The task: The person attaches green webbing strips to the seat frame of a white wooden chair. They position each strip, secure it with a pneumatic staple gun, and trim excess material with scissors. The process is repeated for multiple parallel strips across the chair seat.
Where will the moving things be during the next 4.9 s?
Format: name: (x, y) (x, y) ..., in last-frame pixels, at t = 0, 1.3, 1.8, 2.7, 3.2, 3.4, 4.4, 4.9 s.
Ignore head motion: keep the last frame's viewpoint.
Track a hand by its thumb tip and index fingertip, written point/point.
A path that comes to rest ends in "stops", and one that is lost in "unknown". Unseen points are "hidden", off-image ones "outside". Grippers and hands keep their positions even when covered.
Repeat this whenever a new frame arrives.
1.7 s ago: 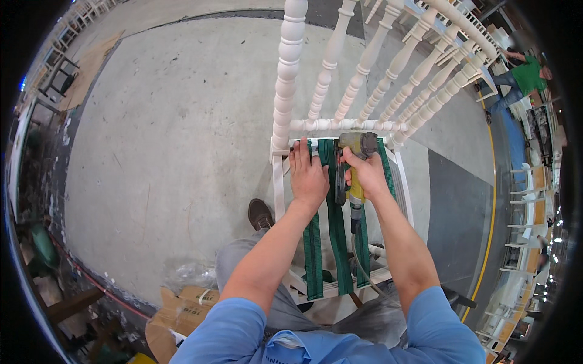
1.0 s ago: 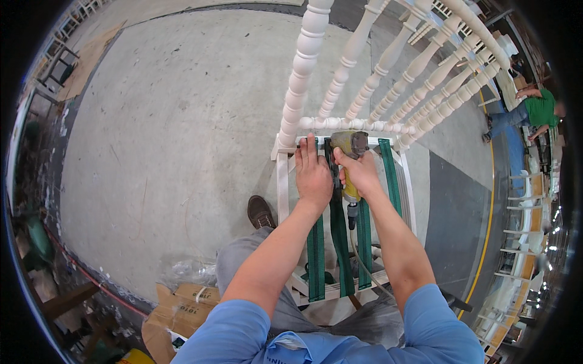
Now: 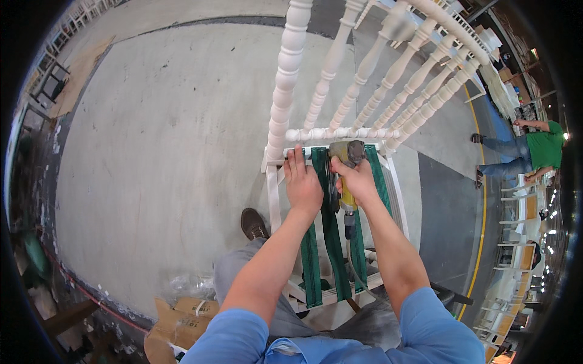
yellow pneumatic staple gun: (346, 166) (443, 318) hidden hidden (430, 326) stops
green webbing strip: (332, 232) (334, 219) (335, 201) (333, 206) (323, 199) (332, 205) (334, 178) (333, 178)
left hand: (314, 173)/(308, 169) (336, 273)/(344, 282) (342, 258)/(346, 256) (328, 278)/(322, 269) (312, 257)/(314, 237) (317, 261)/(321, 243) (350, 268)/(359, 247) (351, 263)/(359, 244)
right hand: (333, 158)/(335, 164) (440, 314)/(435, 310) (445, 284)/(446, 279) (327, 262)/(324, 254) (324, 259)/(319, 258) (328, 274)/(325, 275) (322, 259)/(323, 259) (321, 251)/(319, 253)

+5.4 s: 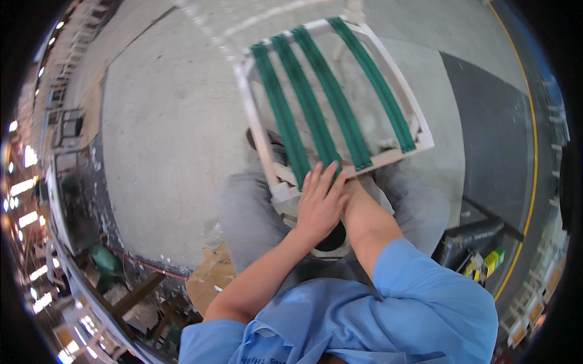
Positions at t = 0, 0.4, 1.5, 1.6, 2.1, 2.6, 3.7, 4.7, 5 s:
yellow pneumatic staple gun: (474, 267) (474, 267) (474, 267) (474, 267) (473, 278) (418, 226) (349, 201) (365, 196) (362, 193)
green webbing strip: (307, 102) (302, 117) (290, 117) (297, 115) (311, 106) (315, 105) (314, 104) (301, 108) (301, 107)
left hand: (342, 201)/(337, 178) (317, 188)/(327, 197) (315, 160)/(321, 160) (315, 155)/(321, 154) (313, 155)/(318, 154) (330, 159)/(337, 156) (333, 158)/(337, 160) (315, 148)/(323, 154) (316, 148)/(325, 154)
right hand: (328, 152)/(324, 156) (334, 151)/(329, 153) (348, 171)/(343, 173) (373, 182)/(367, 179) (463, 261)/(471, 253) (411, 223)/(414, 214) (339, 204)/(350, 201) (346, 191)/(356, 184) (341, 191)/(354, 182)

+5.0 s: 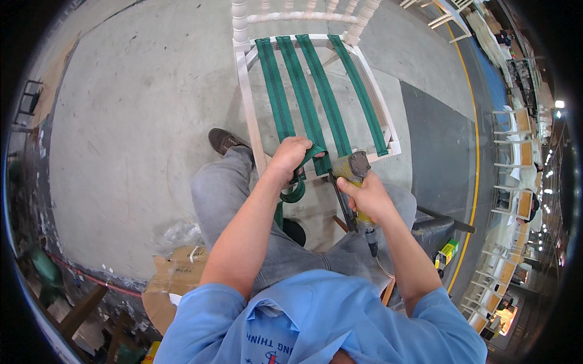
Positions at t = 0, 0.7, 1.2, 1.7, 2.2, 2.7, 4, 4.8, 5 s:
yellow pneumatic staple gun: (354, 182) (423, 210) (437, 261) (434, 257) stops
red-handled scissors: (415, 291) (415, 291) (415, 291) (414, 288) (435, 275) (342, 203) (426, 294) (444, 306) (444, 306)
green webbing strip: (304, 102) (307, 103) (293, 98) (289, 102) (289, 119) (296, 118) (298, 124) stops
long green webbing length: hidden hidden hidden hidden hidden hidden (443, 186) (381, 179) (401, 194)
left hand: (311, 141)/(317, 147) (317, 154)/(310, 149) (307, 164)/(292, 143) (304, 168)/(289, 151) (294, 187)/(284, 183) (293, 179)/(294, 182) (440, 184)/(448, 175) (459, 135)/(462, 185) (440, 161)/(425, 220)
right hand: (336, 180)/(343, 175) (409, 198)/(406, 192) (442, 245)/(432, 246) (407, 286)/(410, 286) (418, 271)/(432, 256) (335, 205)/(333, 186) (417, 280)/(426, 276) (361, 235)/(353, 206) (396, 212)/(358, 183)

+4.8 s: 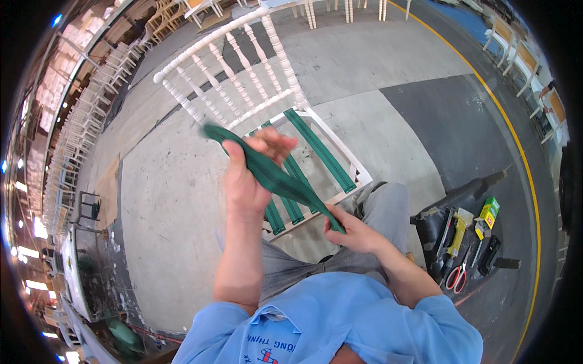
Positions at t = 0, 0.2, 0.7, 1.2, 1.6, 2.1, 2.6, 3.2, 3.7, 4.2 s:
long green webbing length: (273, 177) (312, 180) (343, 176) (348, 175) (340, 184) (314, 189) (328, 200) (320, 185) (308, 174) (312, 179)
left hand: (228, 144)/(269, 153) (274, 149)/(324, 186) (268, 178)/(254, 175) (259, 208)/(242, 198) (313, 191)/(306, 186) (311, 171)/(319, 171) (316, 190)/(321, 191) (310, 176)/(308, 175) (283, 142)/(280, 141) (293, 146)/(282, 132)
right hand: (326, 225)/(319, 208) (330, 195)/(312, 191) (333, 184)/(334, 195) (333, 180)/(338, 188) (328, 205)/(335, 194) (336, 206)/(342, 194) (328, 183)/(327, 184) (321, 171)/(319, 167) (288, 134)/(290, 133) (286, 129)/(289, 128)

